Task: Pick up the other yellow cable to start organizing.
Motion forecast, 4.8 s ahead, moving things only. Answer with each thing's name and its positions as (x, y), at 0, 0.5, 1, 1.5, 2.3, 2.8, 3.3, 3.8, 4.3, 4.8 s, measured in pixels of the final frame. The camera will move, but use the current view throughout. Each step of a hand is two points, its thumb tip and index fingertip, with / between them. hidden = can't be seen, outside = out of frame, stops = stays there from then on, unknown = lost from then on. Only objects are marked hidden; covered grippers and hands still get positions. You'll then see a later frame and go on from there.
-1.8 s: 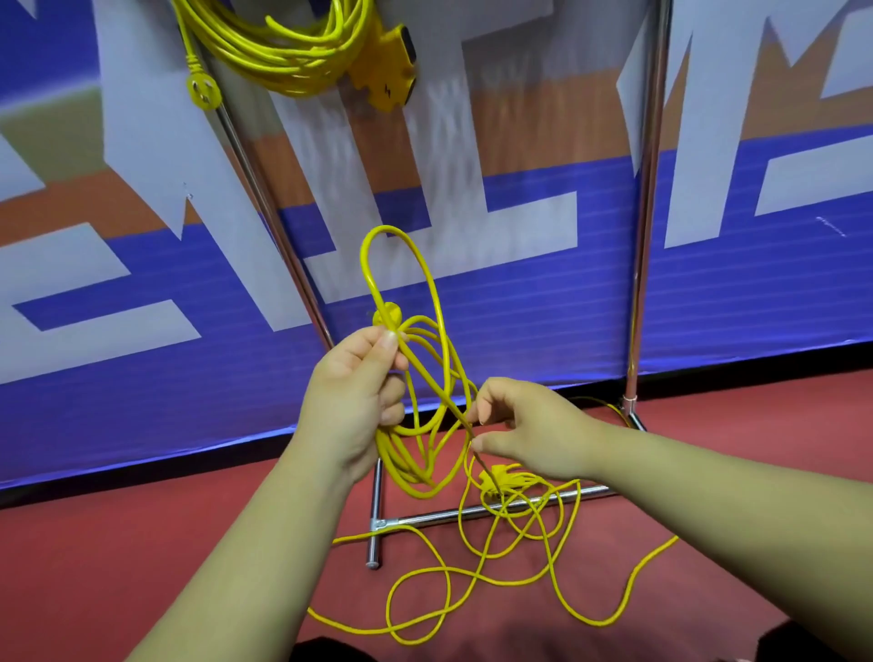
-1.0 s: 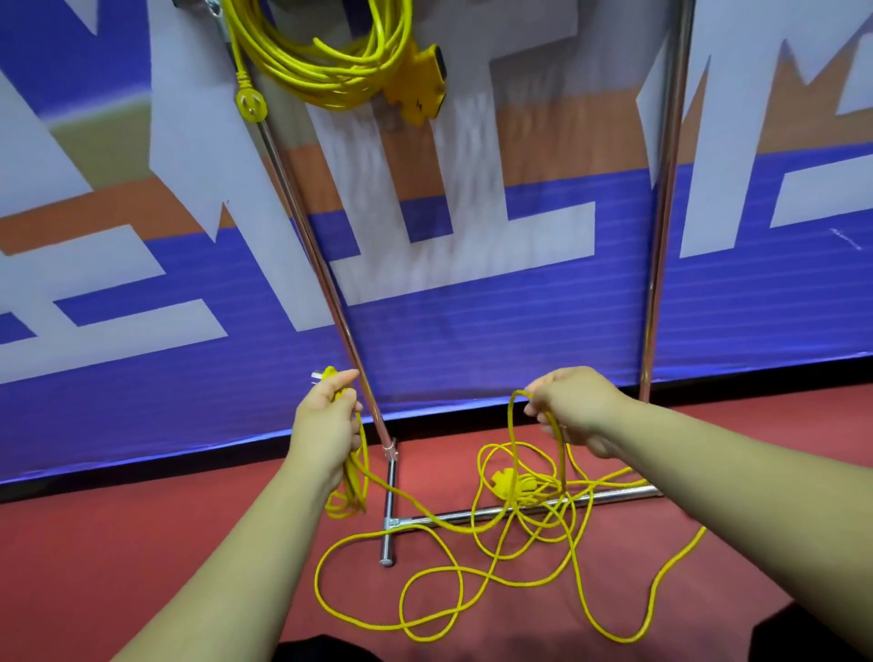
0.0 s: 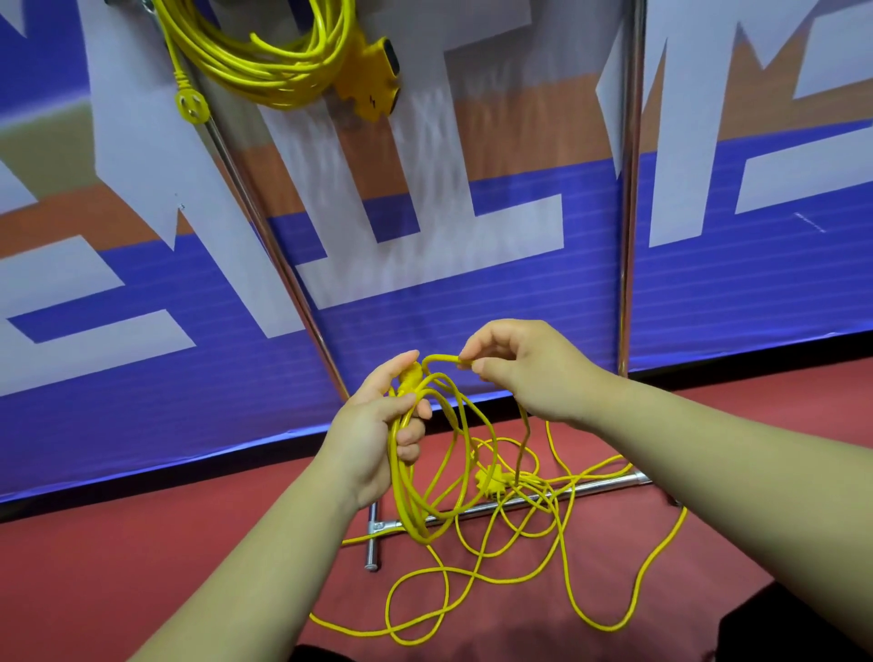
yellow extension cable: (416, 471) (422, 465) (372, 415) (377, 459) (388, 416) (355, 463) (378, 467) (430, 512) (433, 435) (412, 433)
left hand: (415, 394)/(422, 352) (416, 376)/(410, 348) (314, 336)/(310, 306) (385, 396)/(398, 381) (318, 329)/(327, 340) (322, 382)/(326, 362) (375, 380)/(389, 369) (457, 390)/(471, 427) (402, 350)/(407, 355) (369, 347)/(375, 355)
right hand: (478, 362)/(465, 360) (443, 407)/(445, 397) (476, 497)/(493, 483) (468, 415)/(470, 405) (521, 459)/(540, 441) (556, 409)/(556, 407) (538, 422)/(520, 422) (489, 425)/(493, 419) (498, 418)/(513, 402) (467, 433)/(494, 408)

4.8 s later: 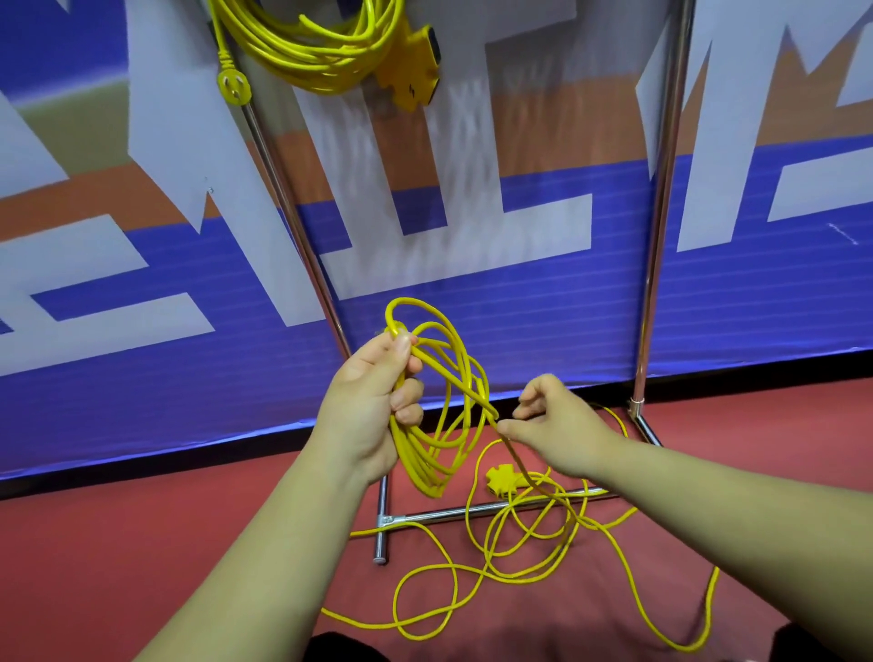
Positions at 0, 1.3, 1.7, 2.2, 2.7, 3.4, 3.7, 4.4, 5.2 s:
yellow extension cable: (443, 426) (372, 465) (383, 473) (354, 500) (368, 478) (410, 428) (408, 436) (431, 478) (458, 462)
left hand: (407, 336)/(414, 345) (339, 366)/(347, 374) (360, 377)/(365, 384) (334, 401)/(331, 414) (334, 381)/(337, 394) (400, 340)/(403, 354) (400, 347)/(406, 362) (408, 375)/(427, 350) (447, 350)/(474, 342)
right hand: (495, 429)/(522, 405) (520, 384)/(512, 416) (531, 381)/(534, 396) (553, 412)/(556, 425) (556, 437)/(573, 441) (476, 461)/(457, 450) (475, 441)/(460, 463) (539, 381)/(531, 388) (532, 372)/(509, 365)

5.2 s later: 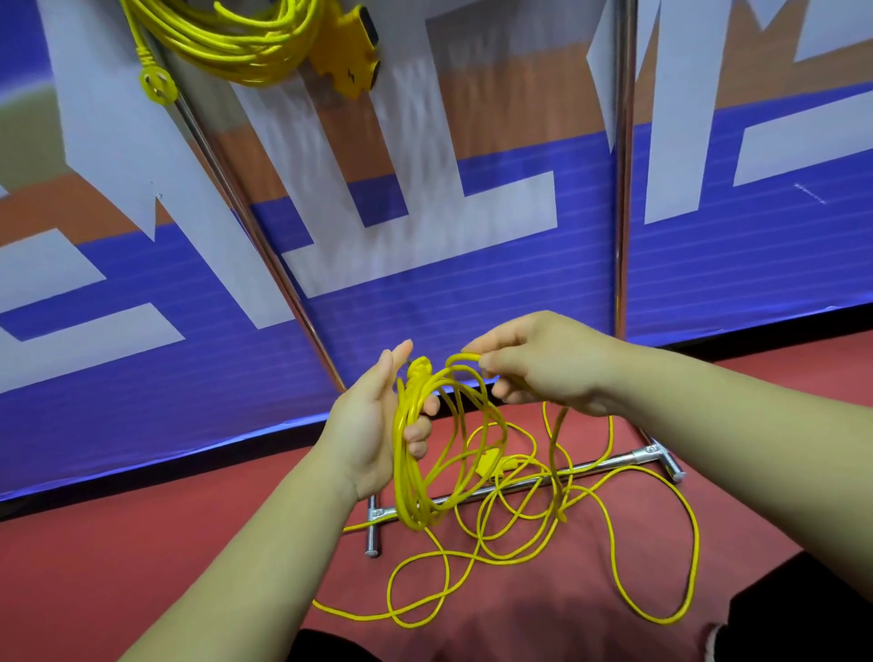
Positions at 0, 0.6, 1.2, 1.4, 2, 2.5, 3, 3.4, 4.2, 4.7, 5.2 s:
yellow extension cable: (416, 457) (430, 450) (370, 426) (347, 435) (395, 502) (421, 454) (336, 462) (351, 436) (431, 468) (437, 463) (452, 448)
left hand: (398, 345)/(428, 335) (419, 361)/(390, 338) (306, 342)/(275, 317) (300, 349)/(301, 318) (448, 416)/(445, 421) (383, 351)/(393, 356) (305, 365)/(313, 371) (301, 339)/(317, 327) (379, 349)/(432, 337) (411, 357)/(430, 350) (453, 402)/(449, 347)
right hand: (487, 361)/(464, 356) (459, 402)/(469, 382) (487, 491)/(495, 481) (503, 477)/(510, 467) (467, 406)/(481, 398) (511, 414)/(528, 398) (529, 406)/(525, 403) (546, 436)/(542, 438) (525, 334)/(515, 322) (482, 360)/(475, 346) (476, 371)/(466, 344)

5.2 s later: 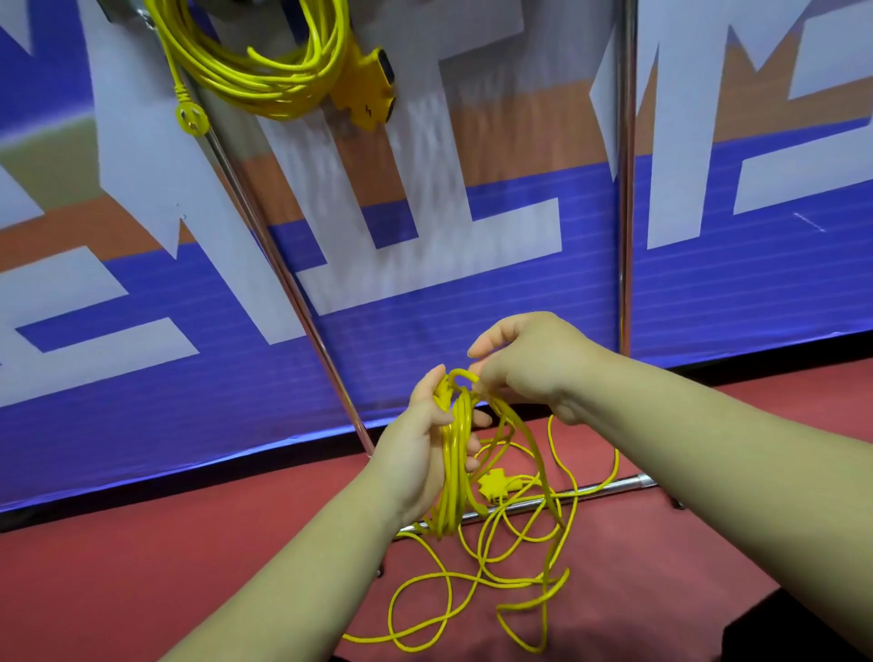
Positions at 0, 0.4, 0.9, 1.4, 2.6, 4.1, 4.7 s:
yellow extension cable: (457, 464) (472, 455) (461, 456) (404, 431) (392, 504) (379, 443) (373, 446)
left hand: (459, 418)/(455, 365) (467, 451)/(458, 363) (465, 398)/(421, 337) (377, 354)/(330, 313) (424, 412)/(437, 408) (354, 363)/(368, 363) (304, 371)/(320, 373)
right hand: (481, 388)/(472, 362) (456, 369)/(467, 346) (506, 347)/(513, 342) (461, 503)/(473, 479) (489, 404)/(489, 407) (486, 488)/(512, 462) (418, 476)/(462, 459)

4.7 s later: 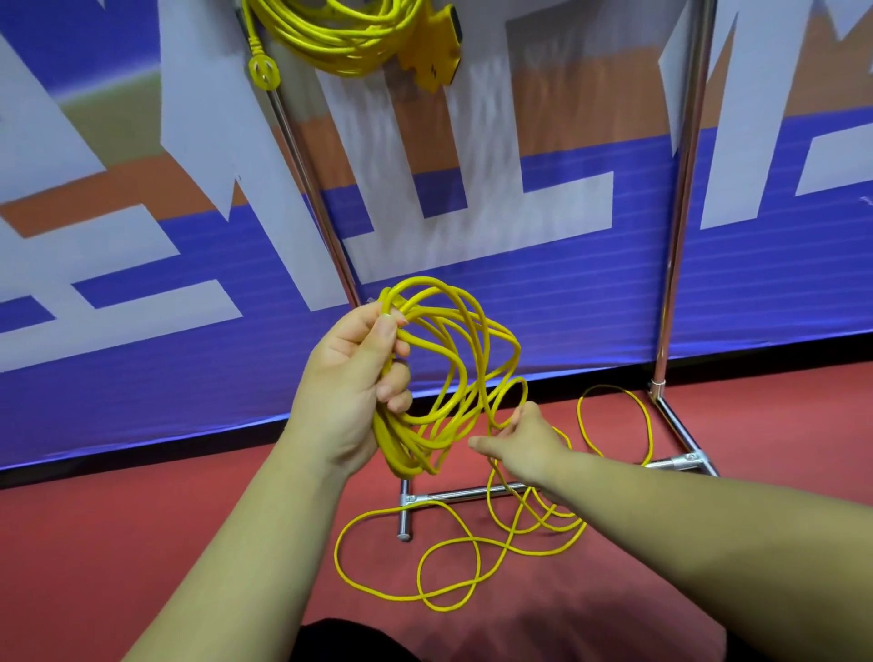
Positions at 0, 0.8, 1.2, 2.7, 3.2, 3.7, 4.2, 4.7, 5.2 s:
yellow extension cable: (436, 403) (401, 411) (355, 474) (393, 466) (402, 450) (484, 406) (480, 420) (409, 418) (449, 449)
left hand: (392, 317)/(407, 320) (330, 320)/(345, 324) (346, 386)/(355, 391) (358, 379)/(367, 381) (383, 363)/(394, 370) (464, 352)/(469, 364) (480, 372)/(482, 384) (362, 335)/(374, 319) (483, 354)/(478, 364)
right hand: (468, 439)/(510, 426) (473, 400)/(492, 385) (524, 380)/(528, 395) (620, 363)/(609, 380) (607, 440)/(647, 444) (545, 385)/(545, 349) (509, 385)/(506, 354) (539, 389)/(557, 413) (528, 376)/(529, 392)

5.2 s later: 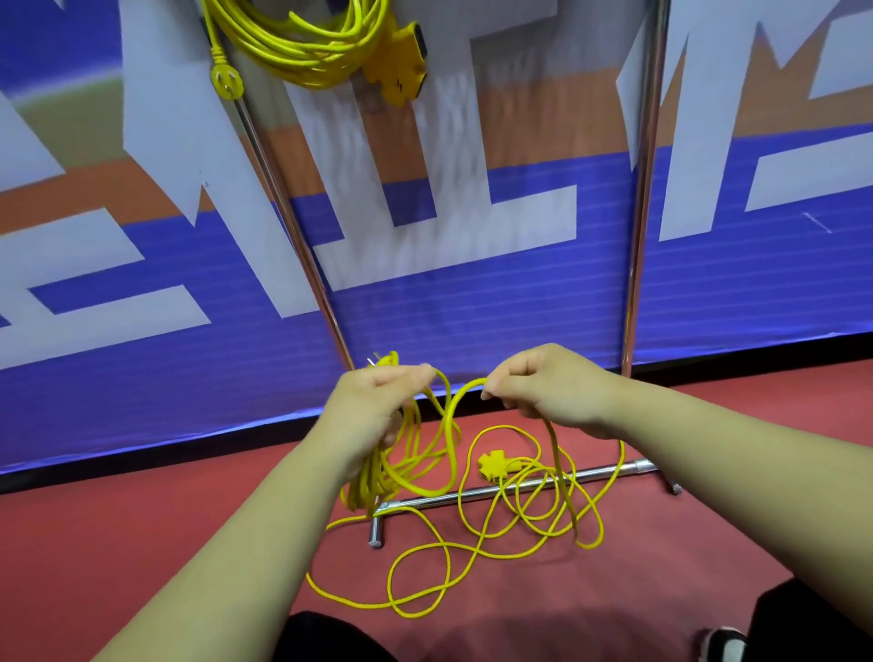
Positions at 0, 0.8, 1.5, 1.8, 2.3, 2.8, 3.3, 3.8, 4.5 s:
yellow extension cable: (406, 457) (372, 401) (420, 416) (444, 458) (463, 458) (488, 451) (478, 434) (426, 398) (400, 446)
left hand: (439, 364)/(437, 374) (320, 313)/(332, 312) (358, 314)/(380, 305) (428, 366)/(455, 360) (474, 403)/(473, 345) (489, 392)/(470, 342) (478, 362)/(468, 320) (387, 312)/(370, 271) (416, 373)/(417, 363)
right hand: (486, 385)/(486, 400) (529, 408)/(533, 406) (561, 395)/(551, 400) (546, 363)/(537, 366) (526, 372)/(521, 364) (508, 351)/(506, 354) (519, 349)/(521, 343) (487, 475)/(501, 454) (497, 374)/(502, 374)

